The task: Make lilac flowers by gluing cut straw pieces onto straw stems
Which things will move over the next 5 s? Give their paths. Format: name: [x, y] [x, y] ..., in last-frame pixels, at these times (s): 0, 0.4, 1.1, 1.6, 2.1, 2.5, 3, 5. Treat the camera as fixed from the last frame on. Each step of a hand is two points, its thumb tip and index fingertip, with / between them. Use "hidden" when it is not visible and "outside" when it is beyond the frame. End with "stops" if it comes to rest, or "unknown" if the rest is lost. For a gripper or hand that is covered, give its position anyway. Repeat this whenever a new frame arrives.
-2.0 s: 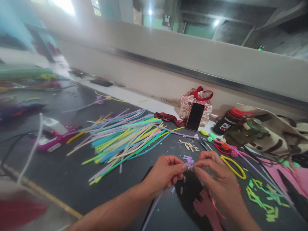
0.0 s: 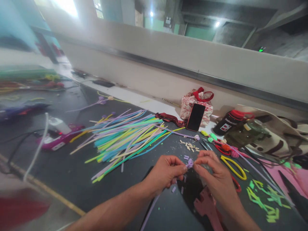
purple straw stem with lilac flower head: [158, 198] [158, 197] [159, 196] [160, 191] [162, 193] [163, 192] [165, 191] [164, 188]
left hand: [188, 168]/[184, 171] [188, 167]/[183, 171] [187, 168]/[183, 172] [187, 168]/[183, 172] [188, 175]/[183, 180] [187, 172]/[182, 177] [186, 171]/[180, 176] [186, 164]/[181, 166]
right hand: [197, 166]/[196, 170] [196, 165]/[195, 170] [195, 164]/[195, 170] [208, 163]/[202, 156] [195, 177]/[189, 167] [192, 174]/[188, 167] [191, 173]/[186, 164] unknown

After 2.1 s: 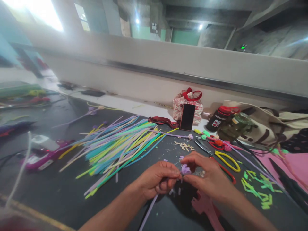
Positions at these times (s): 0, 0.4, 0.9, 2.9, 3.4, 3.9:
purple straw stem with lilac flower head: [156, 197] [157, 196] [158, 195] [159, 192] stops
pink hot glue gun: [204, 205] [204, 205] [204, 205] hidden [221, 188] [217, 188]
left hand: [181, 175]/[176, 181] [179, 172]/[176, 178] [179, 172]/[173, 178] [179, 165]/[175, 167] [177, 166]/[175, 168] [176, 165]/[174, 168]
right hand: [188, 177]/[181, 167] [185, 174]/[181, 167] [183, 173]/[178, 164] unknown

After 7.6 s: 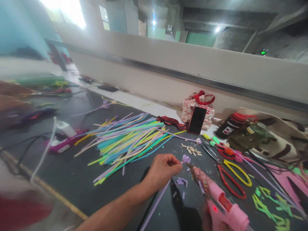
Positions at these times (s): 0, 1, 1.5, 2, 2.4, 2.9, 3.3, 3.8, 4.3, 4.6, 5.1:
purple straw stem with lilac flower head: [164, 190] [162, 188] [159, 186] [155, 189] [155, 190] [156, 191] [159, 189] [162, 187] stops
pink hot glue gun: [220, 202] [231, 212] [225, 216] [218, 222] [214, 217] stops
left hand: [181, 168]/[180, 170] [182, 166]/[178, 168] [180, 160]/[176, 161] [181, 159]/[176, 161] [181, 161]/[178, 164] [180, 163]/[177, 164] [182, 162]/[177, 163] [184, 162]/[179, 164] [184, 160]/[178, 165] [183, 161]/[178, 164] [184, 163]/[179, 167]
right hand: [192, 182]/[190, 173] [224, 218]/[214, 200] unknown

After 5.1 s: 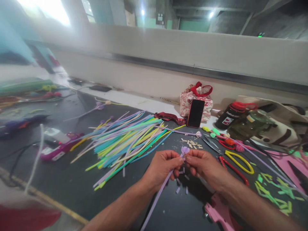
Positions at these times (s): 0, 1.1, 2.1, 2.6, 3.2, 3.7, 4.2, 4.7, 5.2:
purple straw stem with lilac flower head: [163, 185] [158, 194] [155, 201] [153, 203] [151, 207] [149, 211] [149, 210] [154, 201] [157, 198]
left hand: [185, 159]/[180, 163] [183, 165]/[180, 168] [181, 167]/[183, 171] [181, 167]/[182, 170] [180, 167]/[182, 171] stops
right hand: [184, 158]/[188, 165] [197, 161]/[200, 165] [193, 160]/[194, 165] [192, 159]/[193, 164] [193, 160]/[195, 165] [193, 160]/[195, 166] [194, 159]/[198, 164] [197, 165]/[193, 164] [197, 167]/[191, 156]

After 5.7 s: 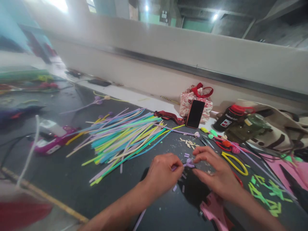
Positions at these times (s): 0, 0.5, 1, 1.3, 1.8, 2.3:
purple straw stem with lilac flower head: [155, 194] [154, 198] [152, 198] [152, 198] [153, 199] [162, 180]
left hand: [179, 168]/[182, 172] [180, 170]/[182, 175] [180, 170]/[181, 174] [180, 170]/[181, 174] [179, 170]/[181, 175] [183, 162]/[182, 167]
right hand: [197, 169]/[194, 165] [193, 170]/[189, 169] [189, 167]/[186, 169] [188, 166]/[186, 170] [191, 161]/[183, 163] [210, 159]/[210, 162]

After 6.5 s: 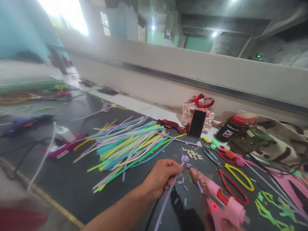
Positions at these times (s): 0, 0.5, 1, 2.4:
purple straw stem with lilac flower head: [169, 192] [159, 195] [154, 195] [157, 190]
left hand: [184, 169]/[179, 174] [179, 160]/[176, 161] [179, 163]/[178, 165] [178, 159]/[176, 163]

